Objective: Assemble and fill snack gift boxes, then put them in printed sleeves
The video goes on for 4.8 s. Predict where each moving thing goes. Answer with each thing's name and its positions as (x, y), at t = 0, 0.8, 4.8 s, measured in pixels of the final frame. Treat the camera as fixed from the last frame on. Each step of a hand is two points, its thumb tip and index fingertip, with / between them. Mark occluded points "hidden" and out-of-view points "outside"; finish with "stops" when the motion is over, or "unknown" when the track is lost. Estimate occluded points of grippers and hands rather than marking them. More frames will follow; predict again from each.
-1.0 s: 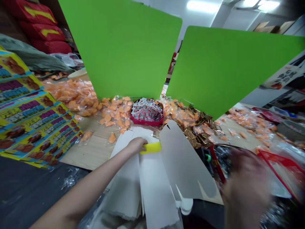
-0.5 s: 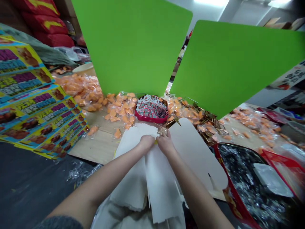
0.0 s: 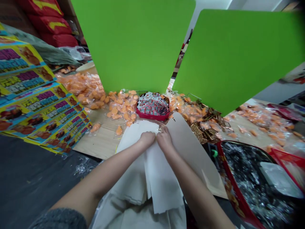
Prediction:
white folding box with colorful printed exterior: (163, 170) (164, 169) (169, 159)
left hand: (155, 138)/(154, 134) (147, 192)/(155, 180) (165, 182)/(175, 186)

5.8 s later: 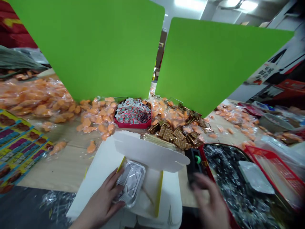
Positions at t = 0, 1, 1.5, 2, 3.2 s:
small foil tray: (130, 183) hidden hidden (142, 160) (133, 182)
small wrapped black piece: (193, 183) (163, 181) (148, 181) (148, 181) hidden
gold snack packet: hidden (172, 174) (153, 179) (132, 184) (132, 184)
orange drumstick in clear wrapper: hidden hidden hidden (197, 123) (151, 181)
left hand: (121, 202)/(124, 188) (162, 157)/(179, 143) unknown
right hand: (194, 186)/(198, 175) (184, 154)/(176, 139) (187, 129)/(187, 127) (207, 120)/(204, 120) unknown

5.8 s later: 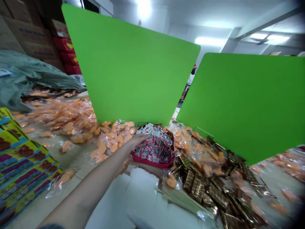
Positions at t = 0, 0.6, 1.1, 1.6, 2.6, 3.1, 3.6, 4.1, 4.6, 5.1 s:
left hand: (149, 137)/(148, 139) (150, 127)/(148, 127) outside (139, 221)/(139, 208) outside outside outside outside outside outside

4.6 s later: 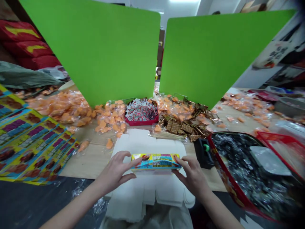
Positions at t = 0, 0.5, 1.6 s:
white folding box with colorful printed exterior: (155, 163) (161, 157) (158, 159)
left hand: (134, 169)/(140, 156) (148, 162)/(159, 153) (144, 166)/(153, 160)
right hand: (175, 166)/(175, 154) (175, 168)/(171, 157) (213, 165)/(211, 170)

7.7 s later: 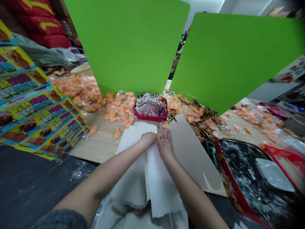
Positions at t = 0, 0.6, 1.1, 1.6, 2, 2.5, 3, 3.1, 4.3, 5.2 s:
white folding box with colorful printed exterior: (163, 172) (161, 169) (161, 172) (162, 166) (161, 164) (148, 154) (154, 158) (154, 158) (151, 160) (166, 161)
small foil tray: (275, 174) (275, 174) (275, 174) (275, 174) (275, 174) (275, 174) (275, 174) (275, 174) (278, 174) (152, 159)
thin wooden stick: hidden hidden hidden hidden hidden hidden hidden hidden (152, 157) (168, 173)
right hand: (160, 141)/(158, 136) (177, 220)/(173, 211) (180, 195)/(174, 192) (169, 204)/(167, 210) (163, 182)/(158, 185) unknown

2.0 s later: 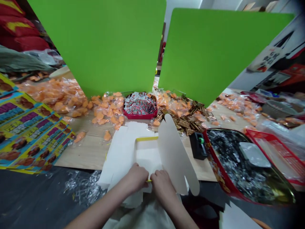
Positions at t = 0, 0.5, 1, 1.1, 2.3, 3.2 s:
white folding box with colorful printed exterior: (153, 160) (140, 152) (146, 156) (147, 155) (144, 158) (156, 156)
small foil tray: (254, 155) (254, 155) (254, 155) (254, 155) (257, 153) (143, 157)
thin wooden stick: hidden hidden hidden hidden (145, 155) (160, 168)
left hand: (147, 183)/(145, 182) (152, 176)/(155, 166) (152, 183)/(157, 177) (154, 180)/(159, 175) (156, 180)/(160, 171) (141, 176)/(147, 167)

